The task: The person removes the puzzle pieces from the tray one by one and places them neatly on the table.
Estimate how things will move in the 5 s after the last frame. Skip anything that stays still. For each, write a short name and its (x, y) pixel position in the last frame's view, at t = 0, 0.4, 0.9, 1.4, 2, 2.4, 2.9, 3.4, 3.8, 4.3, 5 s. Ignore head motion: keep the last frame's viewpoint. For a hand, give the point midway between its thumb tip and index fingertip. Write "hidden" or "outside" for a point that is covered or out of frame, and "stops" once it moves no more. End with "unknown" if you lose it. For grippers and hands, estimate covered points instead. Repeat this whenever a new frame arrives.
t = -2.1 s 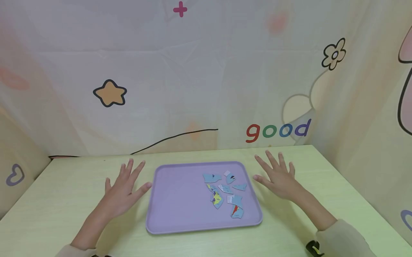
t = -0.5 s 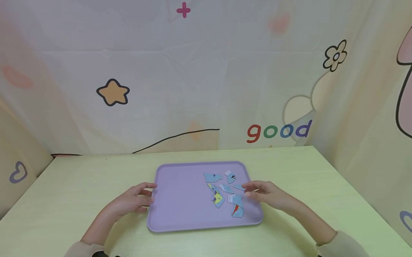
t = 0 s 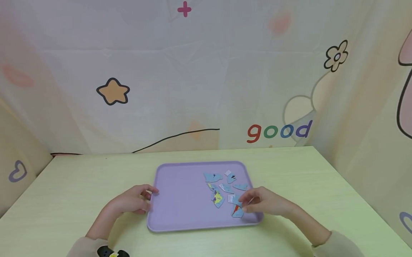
blue puzzle piece with red stripe: (238, 211) (238, 211) (237, 211) (237, 212) (240, 208) (244, 202) (252, 187) (255, 176) (256, 169) stops
right hand: (241, 201) (239, 205) (239, 206) (241, 206) (241, 199) (245, 194) (253, 180) (256, 170) (256, 163) (253, 162) (258, 163)

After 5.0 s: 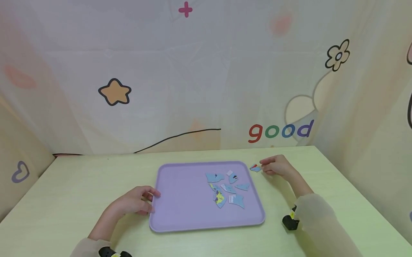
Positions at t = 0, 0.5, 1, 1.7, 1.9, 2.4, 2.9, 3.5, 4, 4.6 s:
right hand: (260, 163) (257, 169) (249, 179) (240, 190) (239, 191) (238, 194) (238, 196) (236, 195) (235, 190) (238, 189)

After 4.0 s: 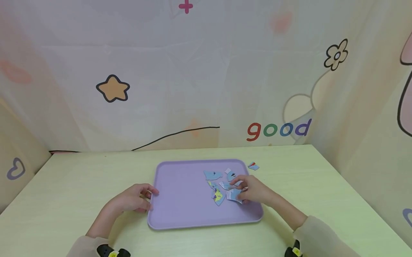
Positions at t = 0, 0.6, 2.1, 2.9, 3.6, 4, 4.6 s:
blue puzzle piece with white patch: (234, 195) (235, 191) (261, 173) (259, 174) stops
right hand: (233, 188) (237, 187) (260, 170) (258, 171) (263, 172) (259, 174) (245, 180)

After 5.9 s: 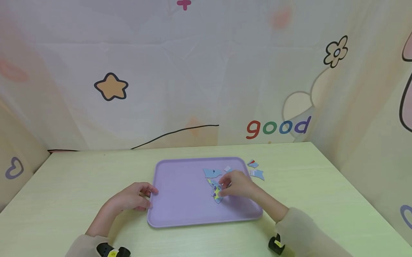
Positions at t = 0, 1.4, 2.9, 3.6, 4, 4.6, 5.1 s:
long blue and yellow puzzle piece: (216, 191) (214, 191) (224, 185) (241, 176) (250, 173) (263, 168) (271, 166)
right hand: (221, 186) (220, 188) (227, 182) (244, 174) (252, 171) (264, 167) (271, 165)

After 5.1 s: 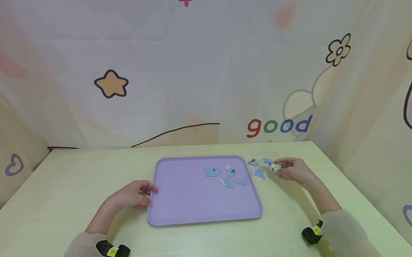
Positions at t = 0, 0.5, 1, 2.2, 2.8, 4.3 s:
right hand: (271, 164) (273, 163) (275, 164) (261, 170) (243, 172) (228, 181)

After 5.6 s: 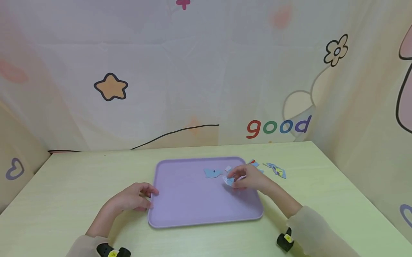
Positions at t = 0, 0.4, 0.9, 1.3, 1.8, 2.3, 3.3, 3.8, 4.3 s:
narrow blue puzzle piece with white tip: (229, 181) (240, 179) (257, 178) (264, 181) (262, 184) stops
right hand: (231, 179) (243, 176) (257, 175) (264, 177) (263, 180) (262, 180) (259, 177) (249, 173) (237, 169)

